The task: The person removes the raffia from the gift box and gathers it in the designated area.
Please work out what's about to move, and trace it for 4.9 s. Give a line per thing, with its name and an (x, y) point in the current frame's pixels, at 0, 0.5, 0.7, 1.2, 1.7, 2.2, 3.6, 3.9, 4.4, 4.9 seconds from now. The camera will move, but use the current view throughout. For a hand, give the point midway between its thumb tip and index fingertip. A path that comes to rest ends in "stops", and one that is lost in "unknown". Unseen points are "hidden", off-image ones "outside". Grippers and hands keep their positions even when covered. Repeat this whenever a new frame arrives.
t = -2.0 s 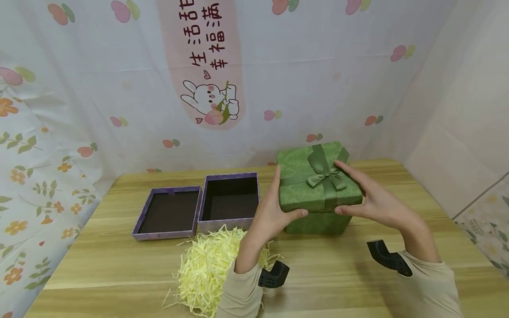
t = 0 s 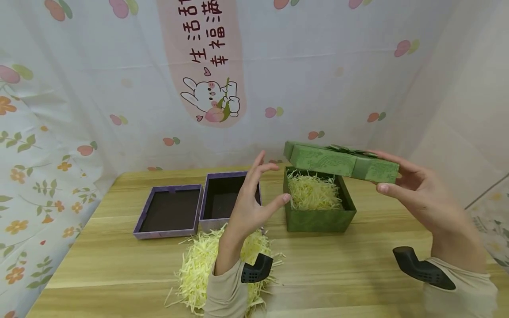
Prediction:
green box lid with bow: (342, 162) (332, 166) (332, 169) (334, 185) (336, 183) (317, 168) (388, 166) (392, 174) (383, 191) (378, 199)
left hand: (289, 183) (300, 191) (301, 186) (297, 194) (301, 194) (288, 181) (264, 179) (265, 180) (270, 183) (272, 185)
right hand: (379, 170) (379, 176) (378, 177) (405, 188) (401, 169) (369, 177) (434, 173) (438, 179) (423, 191) (415, 198)

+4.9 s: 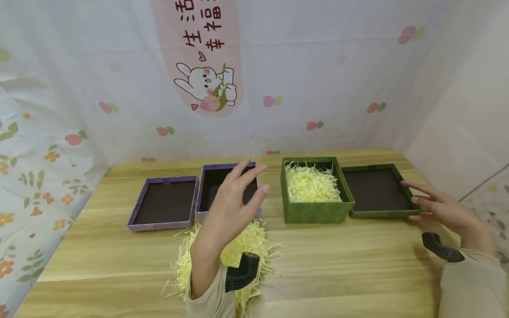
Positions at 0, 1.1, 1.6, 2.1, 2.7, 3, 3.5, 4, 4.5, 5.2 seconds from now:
left hand: (271, 177) (279, 181) (283, 186) (285, 188) (288, 190) (305, 191) (322, 183) (326, 186) (330, 193) (322, 195)
right hand: (412, 190) (423, 181) (358, 171) (346, 176) stops

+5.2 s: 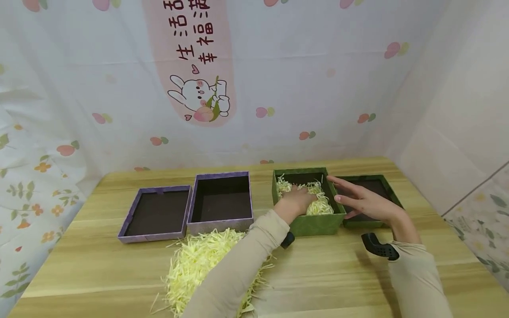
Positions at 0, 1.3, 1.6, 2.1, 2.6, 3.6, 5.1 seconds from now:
bunch of yellow raffia: (306, 197) (305, 200) (304, 200) (304, 198) (305, 195) (306, 192) (330, 223)
left hand: (314, 205) (313, 202) (314, 201) (315, 200) (318, 196) (322, 197) (343, 222)

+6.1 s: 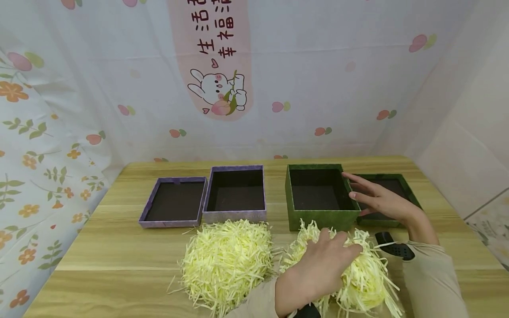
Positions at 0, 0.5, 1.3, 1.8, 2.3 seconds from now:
left hand: (354, 269) (343, 260) (356, 262) (357, 265) unknown

